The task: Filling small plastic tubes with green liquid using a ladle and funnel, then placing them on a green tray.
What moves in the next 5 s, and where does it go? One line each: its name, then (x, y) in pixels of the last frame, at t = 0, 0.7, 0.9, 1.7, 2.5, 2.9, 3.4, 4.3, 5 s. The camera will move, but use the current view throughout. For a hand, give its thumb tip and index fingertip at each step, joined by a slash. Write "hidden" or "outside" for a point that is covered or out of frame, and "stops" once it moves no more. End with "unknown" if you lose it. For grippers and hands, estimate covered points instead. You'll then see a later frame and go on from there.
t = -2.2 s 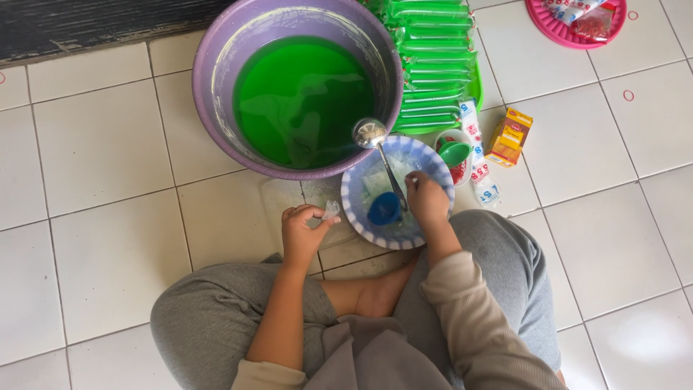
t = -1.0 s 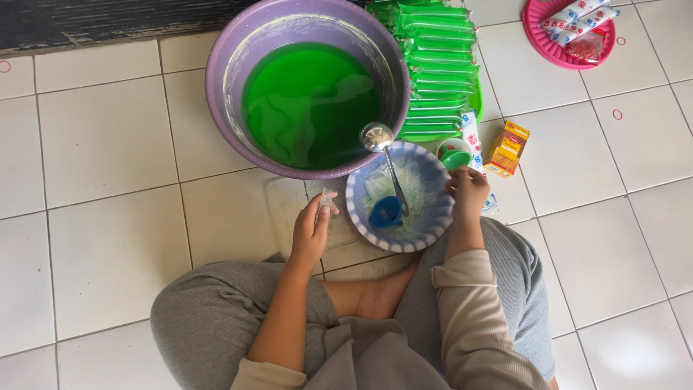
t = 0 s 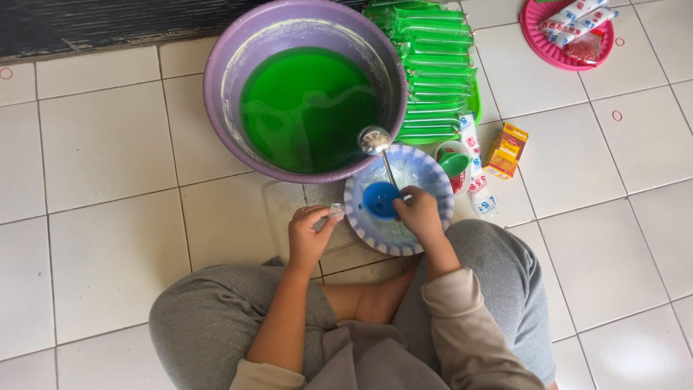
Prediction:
blue plastic funnel: (380, 199) (353, 218) (345, 215) (282, 184) (308, 173) (312, 172) (314, 183) (318, 171) (293, 164)
metal ladle: (384, 159) (384, 159) (384, 159) (365, 145) (351, 171) (360, 155) (374, 147) (353, 182) (375, 147)
small plastic tube: (335, 212) (326, 227) (315, 229) hidden (317, 210) (319, 213) (321, 218) (320, 213) (309, 199)
left hand: (336, 217)/(336, 210) (343, 223)/(342, 216) (337, 218)/(338, 213) (302, 200)/(292, 192) (312, 193)/(303, 185) (313, 193)/(308, 187) (318, 194)/(317, 192) (318, 189)/(315, 183) (310, 184)/(312, 179)
right hand: (398, 202)/(399, 196) (366, 215)/(367, 206) (395, 182)/(355, 185) (368, 149)/(366, 154) (378, 175)/(369, 186) (407, 194)/(391, 195) (387, 133)/(381, 146) (381, 216)/(373, 214) (378, 145)/(378, 147)

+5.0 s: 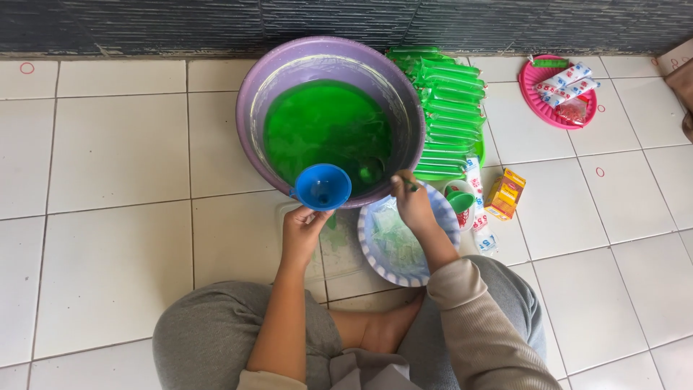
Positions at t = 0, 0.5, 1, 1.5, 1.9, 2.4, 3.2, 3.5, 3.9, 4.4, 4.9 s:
blue plastic funnel: (323, 187) (327, 188) (329, 192) (331, 189) (331, 192) (359, 223) (425, 247) stops
metal ladle: (390, 178) (409, 159) (400, 184) (405, 175) (379, 192) (383, 204) stops
small plastic tube: (330, 222) (329, 226) (333, 234) (334, 235) (333, 235) (336, 239) (352, 246) (351, 249) (375, 268) (353, 240) (368, 243)
left hand: (333, 207)/(335, 203) (333, 209)/(330, 198) (333, 210)/(329, 198) (331, 214)/(327, 203) (334, 215)/(331, 204) (357, 238)/(359, 228) (359, 253)/(359, 232) (357, 243)/(365, 239) (382, 255)/(385, 261) (345, 232)/(352, 227) (362, 236)/(370, 237)
right hand: (395, 177)/(394, 178) (451, 151)/(431, 164) (455, 178)/(428, 190) (462, 175)/(436, 181) (435, 202)/(418, 207) (358, 255)/(365, 230) (366, 234)/(364, 229) (358, 240)/(356, 235) (352, 279)/(351, 248) (352, 250)/(358, 237) (380, 238)/(365, 232)

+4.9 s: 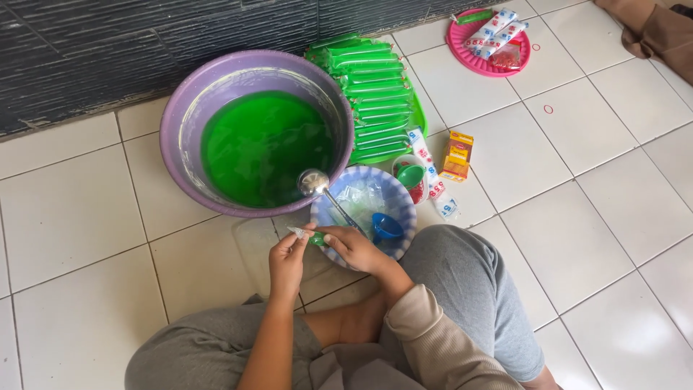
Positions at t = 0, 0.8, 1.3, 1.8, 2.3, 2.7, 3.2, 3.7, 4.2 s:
small plastic tube: (315, 238) (310, 239) (310, 244) (309, 247) (309, 252) (306, 303) (316, 306) (326, 309) (350, 255)
left hand: (307, 234)/(316, 233) (308, 247)/(313, 251) (320, 253)/(327, 260) (313, 248)/(321, 256) (307, 253)/(317, 251) (283, 285)/(292, 297) (323, 269)/(323, 280) (301, 251)/(301, 260) (303, 262)/(305, 277)
right hand: (324, 231)/(310, 229) (313, 256)/(311, 222) (418, 193)/(414, 189) (409, 184)/(409, 182) (326, 277)/(314, 274) (339, 286)/(354, 288) (334, 244)/(342, 248) (306, 288)/(311, 294) (297, 313)/(308, 312)

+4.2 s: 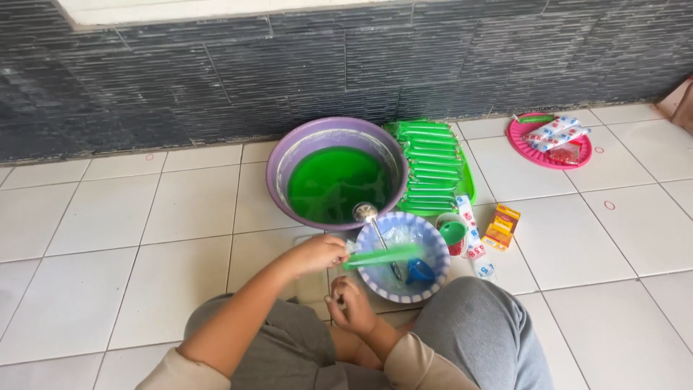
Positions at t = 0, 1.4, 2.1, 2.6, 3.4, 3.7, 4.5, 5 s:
small plastic tube: (381, 257) (319, 287) (333, 249) (338, 254) (335, 260) (334, 262) (336, 258) (409, 216)
left hand: (344, 252)/(342, 264) (307, 258)/(306, 263) (336, 256)/(340, 255) (336, 263)/(339, 260) stops
right hand: (329, 297)/(337, 301) (342, 252)/(344, 264) (342, 259)/(338, 253) (344, 266)/(344, 264) (336, 262)/(344, 260) (334, 254)/(341, 258) (330, 262)/(335, 255) (425, 215)/(436, 200)

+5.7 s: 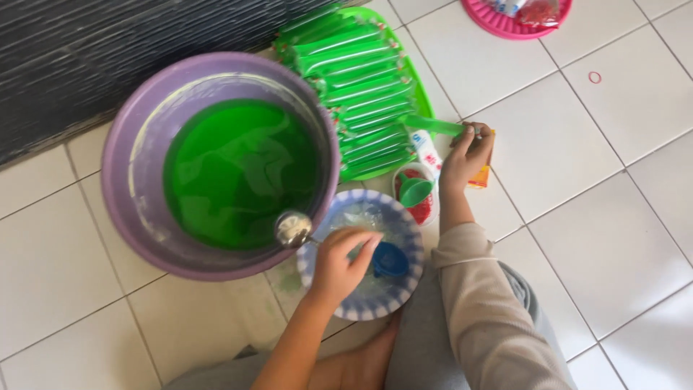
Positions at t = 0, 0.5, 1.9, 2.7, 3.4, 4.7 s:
small plastic tube: (434, 126) (429, 107) (411, 134) hidden hidden hidden
green-filled plastic tube: hidden hidden hidden hidden (436, 93) (385, 175)
left hand: (378, 239)/(383, 237) (419, 162)/(419, 159) (393, 162)/(404, 157) (379, 172)/(383, 168) (448, 157)/(465, 144) (364, 187)/(368, 198)
right hand: (474, 128)/(475, 126) (448, 113)/(450, 106) (425, 128)/(426, 116) (428, 131)/(430, 125) (440, 117)/(438, 111) (397, 166)/(412, 162)

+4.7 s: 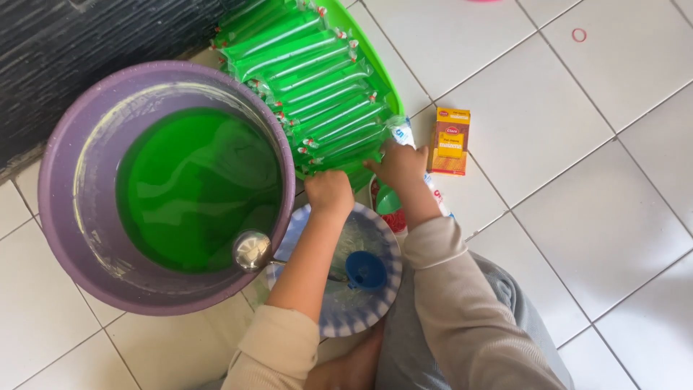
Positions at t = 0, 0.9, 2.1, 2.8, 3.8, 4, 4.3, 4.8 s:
green-filled plastic tube: hidden (366, 63) (358, 0) (358, 0) outside hidden hidden hidden
green-filled plastic tube: (357, 173) (370, 177) (370, 169) (420, 77) hidden hidden hidden hidden
left hand: (337, 188)/(341, 199) (340, 203)/(346, 201) (362, 180)/(359, 161) (361, 201)/(354, 190) (382, 221)/(370, 203) (377, 208)/(364, 197) (357, 194)/(359, 181) (296, 347)/(306, 329)
right hand: (368, 163)/(384, 155) (384, 101)/(412, 55) (362, 152)/(367, 148) (451, 67)/(441, 70) (398, 15)/(407, 10) (383, 49)/(386, 49) (434, 128)/(429, 133) (440, 225)/(453, 213)

